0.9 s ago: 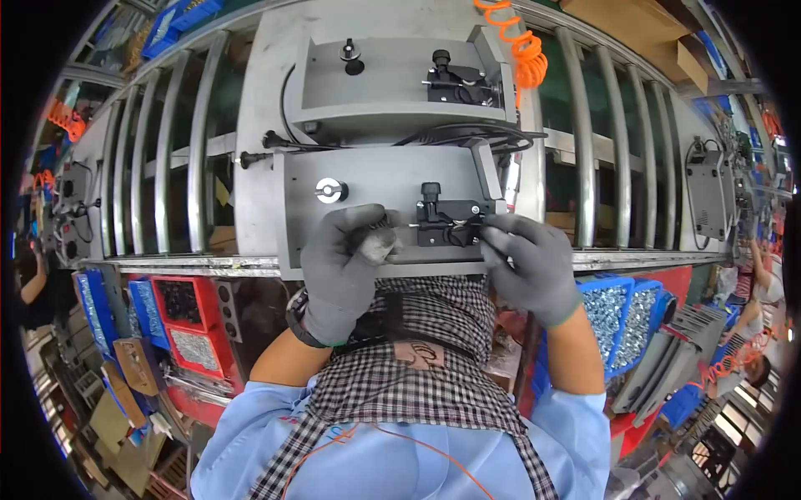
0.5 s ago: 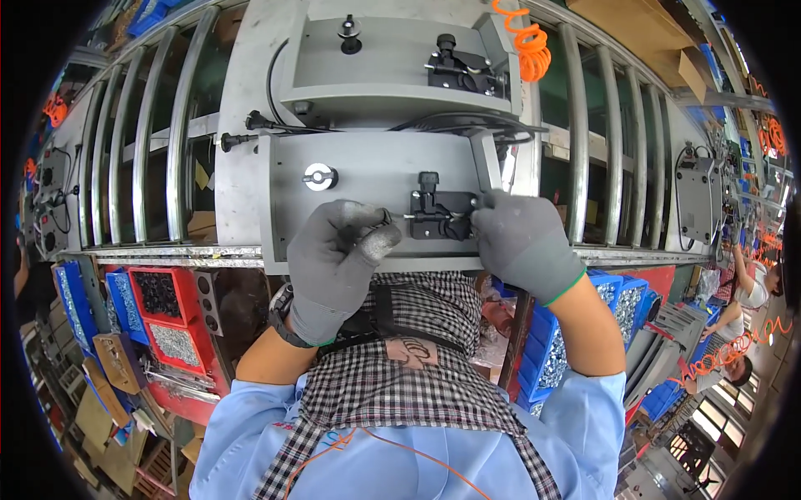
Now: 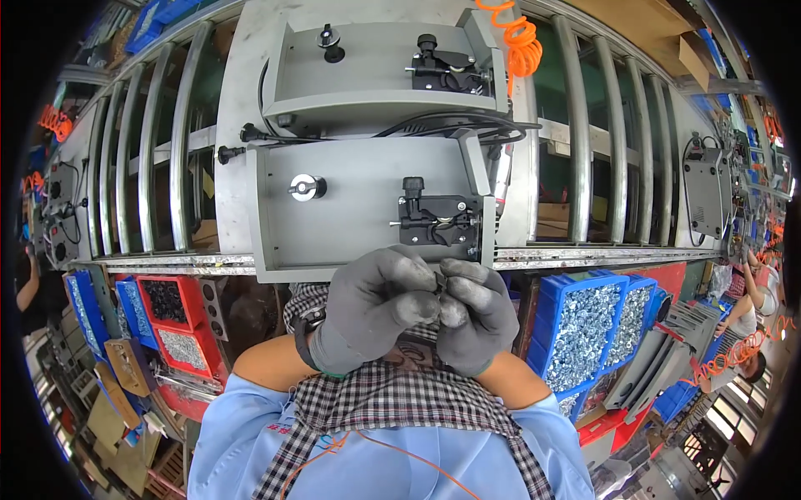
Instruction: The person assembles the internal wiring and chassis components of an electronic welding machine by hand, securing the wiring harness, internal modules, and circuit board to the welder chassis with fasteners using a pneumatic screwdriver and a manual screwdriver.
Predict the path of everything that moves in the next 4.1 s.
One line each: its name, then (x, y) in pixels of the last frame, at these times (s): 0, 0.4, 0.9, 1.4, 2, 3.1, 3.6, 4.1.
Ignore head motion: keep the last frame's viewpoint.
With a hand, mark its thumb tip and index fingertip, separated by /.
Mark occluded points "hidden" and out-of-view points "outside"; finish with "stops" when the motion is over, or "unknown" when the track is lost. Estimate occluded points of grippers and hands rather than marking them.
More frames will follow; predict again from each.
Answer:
small black fastener: (441, 281) (446, 276) (483, 93) hidden hidden hidden hidden hidden
left hand: (427, 314)/(418, 285) (425, 286)/(433, 274) (446, 126)/(445, 90) (438, 152)/(425, 132) (437, 123)/(429, 100) (413, 87)/(381, 71) (391, 86)/(387, 69) (417, 58)/(399, 42)
right hand: (433, 300)/(448, 284) (438, 294)/(451, 272) (494, 100)/(496, 93) (497, 112)/(501, 112) (480, 266)/(505, 231) (538, 363)/(546, 363) outside (530, 414)/(524, 435)

